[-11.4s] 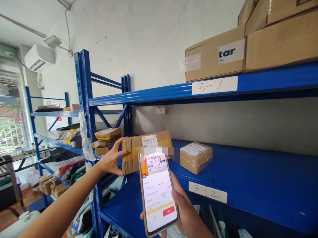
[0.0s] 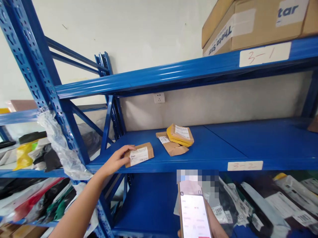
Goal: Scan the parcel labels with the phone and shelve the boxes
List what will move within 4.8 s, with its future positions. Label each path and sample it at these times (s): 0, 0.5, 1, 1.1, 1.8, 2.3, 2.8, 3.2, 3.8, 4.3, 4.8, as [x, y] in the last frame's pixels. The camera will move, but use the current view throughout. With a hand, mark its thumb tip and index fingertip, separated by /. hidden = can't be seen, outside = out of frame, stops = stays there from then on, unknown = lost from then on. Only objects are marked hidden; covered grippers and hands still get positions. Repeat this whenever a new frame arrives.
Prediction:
smartphone: hidden hidden [173, 213] [164, 214] [135, 208] [132, 209] [134, 209] [135, 210] [142, 209] [148, 209] [145, 202]
left hand: [129, 158]/[135, 151] [141, 152]/[138, 139] [131, 160]/[128, 143] [129, 161]/[127, 143] [126, 161]/[127, 143] [127, 162]/[127, 144] [126, 162]/[127, 144] [126, 162]/[127, 143] [126, 162]/[127, 143] [126, 162]/[127, 143] [124, 158]/[128, 144]

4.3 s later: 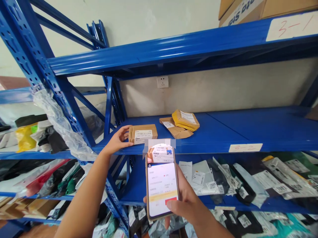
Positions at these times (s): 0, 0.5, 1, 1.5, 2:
smartphone: [162, 181] [157, 176] [151, 178] [147, 187] [146, 185]
left hand: [133, 144]/[132, 127] [131, 140]/[133, 128] [131, 141]/[133, 128] [126, 138]/[133, 127] [126, 139]/[133, 128]
right hand: [165, 206]/[162, 160] [157, 187]/[158, 158] [144, 207]/[151, 164] [142, 225]/[148, 166] [140, 226]/[148, 165]

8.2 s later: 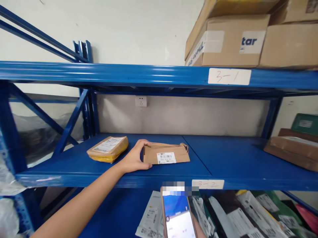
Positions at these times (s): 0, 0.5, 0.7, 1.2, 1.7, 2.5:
smartphone: hidden [173, 221] [173, 223] [176, 218] [178, 215] [182, 223]

